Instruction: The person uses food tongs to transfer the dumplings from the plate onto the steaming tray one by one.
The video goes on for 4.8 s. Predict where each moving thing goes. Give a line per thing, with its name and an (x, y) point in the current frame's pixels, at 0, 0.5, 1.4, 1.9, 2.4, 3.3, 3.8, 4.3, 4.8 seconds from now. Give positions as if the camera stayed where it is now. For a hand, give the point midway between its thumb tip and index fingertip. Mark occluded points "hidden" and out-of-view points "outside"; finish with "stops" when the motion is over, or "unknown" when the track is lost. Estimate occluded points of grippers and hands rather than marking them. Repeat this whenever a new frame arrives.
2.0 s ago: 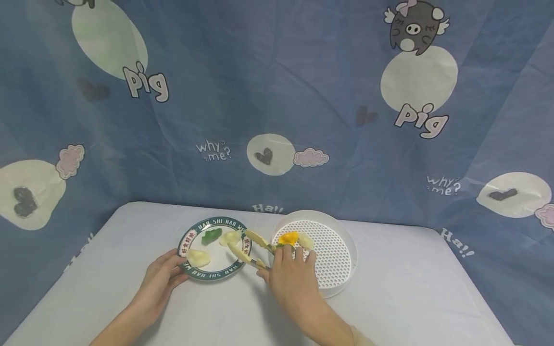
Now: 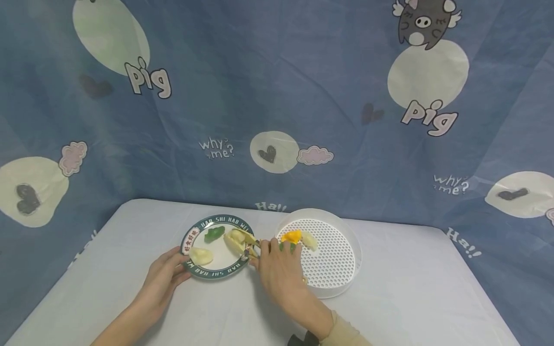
pale yellow food tongs: (248, 248) (250, 248) (277, 242) (305, 236) (316, 235) (316, 230) (299, 233) (263, 247) (228, 261)
pale cream dumpling: (237, 235) (238, 237) (263, 231) (293, 223) (303, 222) hidden hidden (305, 225) (305, 225)
right hand: (252, 255) (254, 255) (281, 255) (307, 247) (316, 243) (317, 242) (302, 244) (271, 255) (242, 266)

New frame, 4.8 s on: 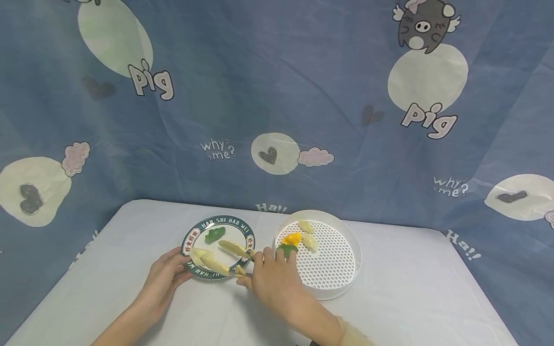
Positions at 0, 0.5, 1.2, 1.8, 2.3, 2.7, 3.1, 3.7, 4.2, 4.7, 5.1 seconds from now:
pale yellow food tongs: (229, 261) (221, 263) (223, 264) (239, 259) (258, 252) (280, 243) (298, 240) (325, 239) (338, 237) (338, 235) (327, 238)
pale cream dumpling: (202, 256) (202, 256) (205, 255) (221, 249) (240, 240) (263, 231) (279, 228) (306, 223) (319, 223) (325, 230) (325, 230)
right hand: (243, 267) (228, 267) (231, 270) (248, 267) (265, 259) (286, 256) (302, 251) (328, 252) (341, 256) (340, 253) (329, 252)

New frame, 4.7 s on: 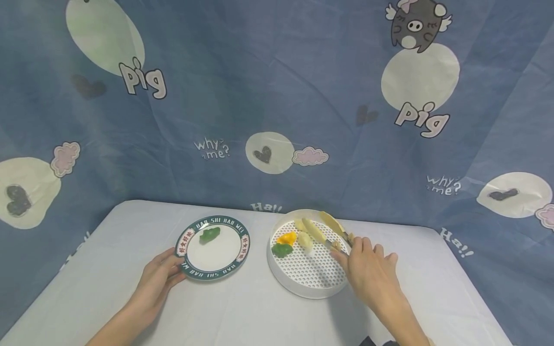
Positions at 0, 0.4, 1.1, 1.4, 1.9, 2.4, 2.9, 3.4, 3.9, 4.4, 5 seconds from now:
pale yellow food tongs: (332, 235) (321, 237) (285, 239) (261, 245) (243, 244) (227, 242) (226, 243) (228, 241) (234, 243) (249, 241) (275, 235)
green dumpling: (209, 235) (209, 235) (209, 235) (209, 235) (209, 235) (209, 235) (212, 235) (216, 231) (222, 233) (237, 230) (261, 222)
right hand: (335, 252) (324, 252) (290, 251) (270, 251) (249, 251) (232, 248) (229, 250) (232, 248) (238, 249) (254, 250) (279, 246)

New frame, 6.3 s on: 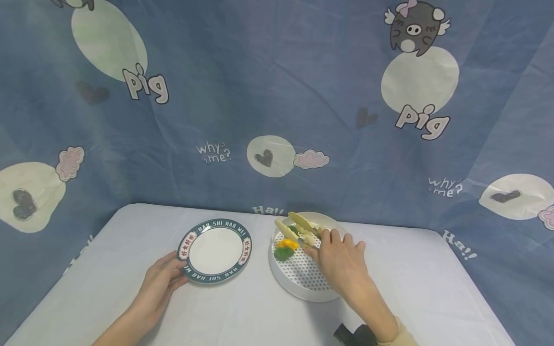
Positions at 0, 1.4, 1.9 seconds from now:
pale yellow food tongs: (304, 233) (244, 257) hidden
right hand: (307, 244) (250, 262) unknown

